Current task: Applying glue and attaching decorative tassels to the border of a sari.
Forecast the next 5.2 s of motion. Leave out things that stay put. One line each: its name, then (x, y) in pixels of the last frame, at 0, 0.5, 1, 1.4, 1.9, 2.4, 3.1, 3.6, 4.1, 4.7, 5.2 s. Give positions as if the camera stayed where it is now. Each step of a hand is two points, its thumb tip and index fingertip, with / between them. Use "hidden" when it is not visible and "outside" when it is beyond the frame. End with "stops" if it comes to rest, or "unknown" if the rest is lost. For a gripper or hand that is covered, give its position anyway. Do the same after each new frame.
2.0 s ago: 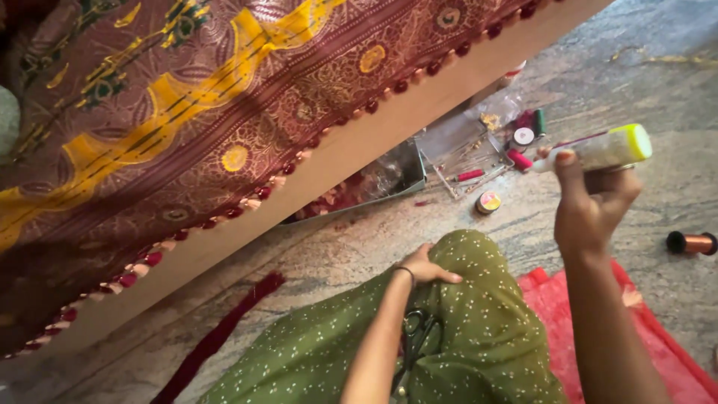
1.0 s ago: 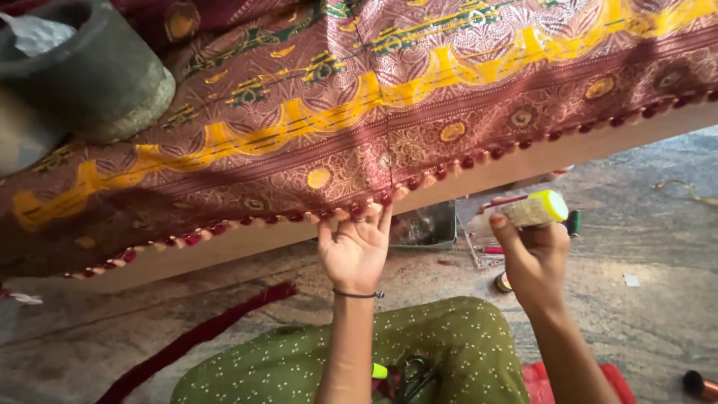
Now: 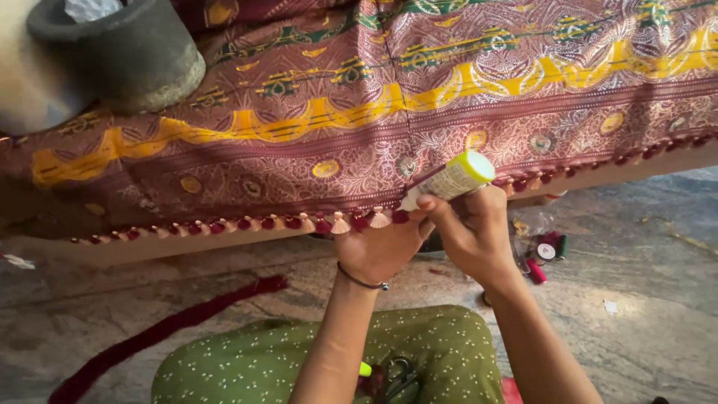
glue bottle with yellow-green base: (451, 180) (439, 189) (461, 185) (450, 196) (457, 195) (490, 186) (495, 192) (506, 194) (503, 202) (528, 201) (560, 205)
left hand: (343, 193)/(405, 171) (337, 211)/(400, 184) (344, 204)/(404, 174) (344, 203)/(403, 184) (357, 212)/(415, 189) (356, 224)/(417, 183) (353, 218)/(408, 192) (351, 220)/(407, 201) (353, 221)/(407, 198) (354, 230)/(421, 184) (361, 222)/(429, 186)
right hand: (425, 198)/(424, 196) (411, 207)/(416, 199) (436, 200)/(437, 196) (426, 207)/(426, 198) (431, 207)/(431, 201) (461, 198)/(460, 193) (469, 201)/(470, 200) (478, 201)/(480, 200) (475, 205)/(481, 197) (499, 203)/(505, 208) (528, 203)/(533, 187)

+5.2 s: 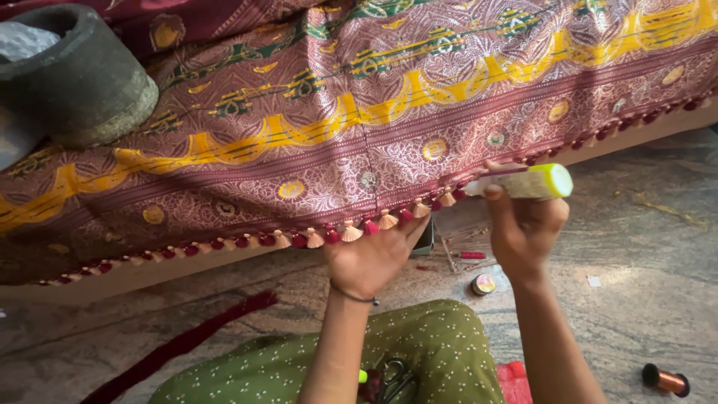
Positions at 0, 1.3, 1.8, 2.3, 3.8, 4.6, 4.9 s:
glue bottle with yellow-green base: (524, 183) (517, 177) (512, 182) (517, 184) (551, 183) (566, 177) (577, 178)
maroon patterned sari with tassels: (333, 128) (357, 113) (358, 114) (356, 113) (363, 111) (361, 113) (368, 112)
left hand: (330, 227)/(394, 180) (474, 165)/(510, 165) (467, 166)/(506, 164) (463, 159)/(509, 162) (467, 172)/(511, 167) (461, 175)/(516, 175) (466, 177)/(518, 168)
right hand: (493, 184)/(496, 168) (490, 191)/(484, 184) (484, 196)/(482, 181) (489, 197)/(486, 177) (520, 190)/(519, 187) (537, 184)/(536, 180) (543, 182)/(543, 175)

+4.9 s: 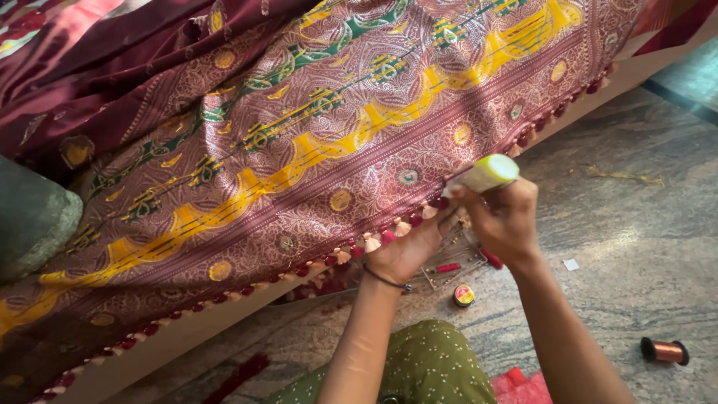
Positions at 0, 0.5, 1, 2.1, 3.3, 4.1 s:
glue bottle with yellow-green base: (484, 176) (490, 174) (514, 165) (531, 165) (547, 160) (560, 168)
left hand: (389, 198)/(437, 176) (391, 203)/(436, 177) (383, 205)/(437, 176) (385, 232)/(434, 178) (382, 229)/(439, 178) (389, 209)/(440, 176)
right hand: (455, 186)/(455, 180) (464, 185)/(462, 182) (486, 173)/(489, 172) (500, 176)/(498, 174) (515, 167)/(520, 158) (527, 172)/(532, 160)

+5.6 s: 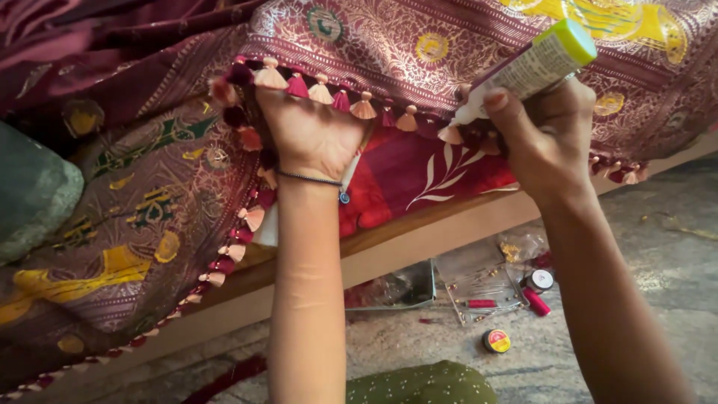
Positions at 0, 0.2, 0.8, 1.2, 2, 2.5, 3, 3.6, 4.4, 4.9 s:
glue bottle with yellow-green base: (530, 70) (528, 71) (569, 92) (563, 104) (576, 116) (590, 124) (602, 130) (623, 140) (650, 185) (580, 206)
maroon patterned sari with tassels: (292, 50) (289, 54) (292, 54) (298, 61) (299, 64) (300, 63) (332, 57) (338, 62) (343, 62) (346, 64)
left hand: (271, 60)/(309, 36) (272, 53)/(316, 21) (265, 57)/(311, 32) (266, 72)/(316, 39) (252, 70)/(307, 44) (236, 65)/(309, 23) (218, 62)/(291, 8) (201, 71)/(289, 13) (209, 87)/(282, 35) (213, 83)/(287, 23)
right hand: (491, 87)/(483, 89) (493, 88)/(480, 96) (532, 105)/(523, 99) (523, 117)/(515, 105) (533, 128)/(526, 135) (545, 131)/(537, 134) (558, 137)/(551, 137) (579, 142)/(582, 127) (604, 172)/(631, 158) (531, 193)/(577, 179)

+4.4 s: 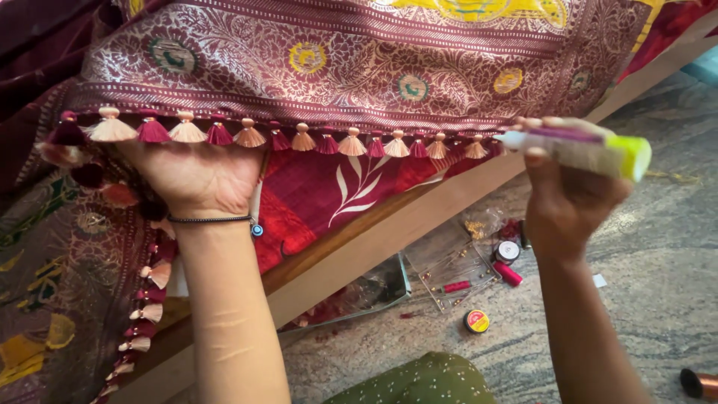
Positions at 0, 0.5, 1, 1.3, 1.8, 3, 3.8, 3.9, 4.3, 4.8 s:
glue bottle with yellow-green base: (579, 149) (519, 182) (550, 182) (545, 179) (554, 184) (571, 181) (575, 180) (571, 180) (566, 186) (570, 185)
maroon patterned sari with tassels: (252, 76) (253, 78) (248, 79) (243, 81) (243, 81) (246, 82) (253, 80) (257, 79) (269, 77) (269, 78)
left hand: (97, 130)/(178, 58) (95, 125)/(179, 45) (91, 139)/(172, 59) (82, 145)/(171, 45) (61, 127)/(156, 65) (45, 129)/(155, 63) (64, 118)/(158, 63) (58, 121)/(155, 52) (66, 131)/(156, 34) (64, 124)/(156, 29)
right hand: (534, 144)/(556, 126) (472, 177)/(511, 156) (501, 174)/(546, 159) (497, 171)/(530, 159) (505, 173)/(565, 164) (531, 173)/(566, 166) (536, 174)/(580, 164) (532, 174)/(573, 164) (528, 176)/(562, 166) (533, 176)/(571, 165)

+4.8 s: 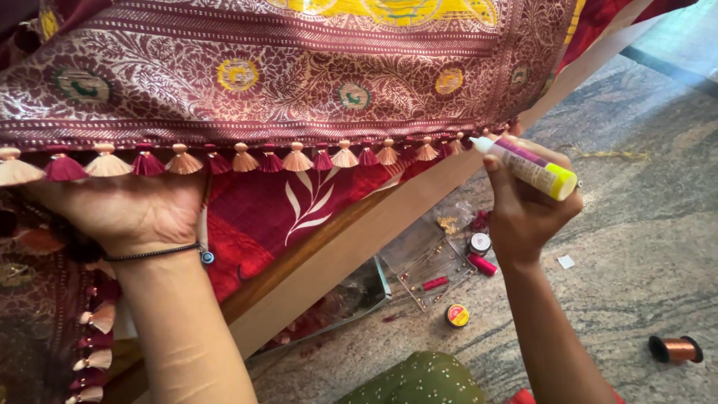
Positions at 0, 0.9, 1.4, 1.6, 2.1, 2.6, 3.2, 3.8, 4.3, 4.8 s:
glue bottle with yellow-green base: (527, 166) (528, 169) (533, 166) (530, 169) (539, 165) (553, 160) (581, 162) (567, 169) (556, 168) (577, 169)
maroon patterned sari with tassels: (219, 90) (218, 88) (219, 89) (211, 91) (208, 89) (211, 86) (215, 87) (304, 39) (319, 45) (345, 45)
left hand: outside/(89, 51) outside/(85, 47) (3, 153)/(83, 58) outside/(70, 55) outside/(61, 63) outside/(64, 75) outside/(74, 73) (18, 112)/(66, 33) (35, 133)/(98, 38) (110, 127)/(142, 48)
right hand: (492, 161)/(526, 147) (491, 163)/(521, 147) (499, 160)/(527, 148) (496, 161)/(524, 149) (506, 158)/(534, 149) (522, 152)/(549, 147) (553, 156)/(585, 156) (542, 164)/(553, 155) (526, 165)/(538, 155) (551, 164)/(562, 156)

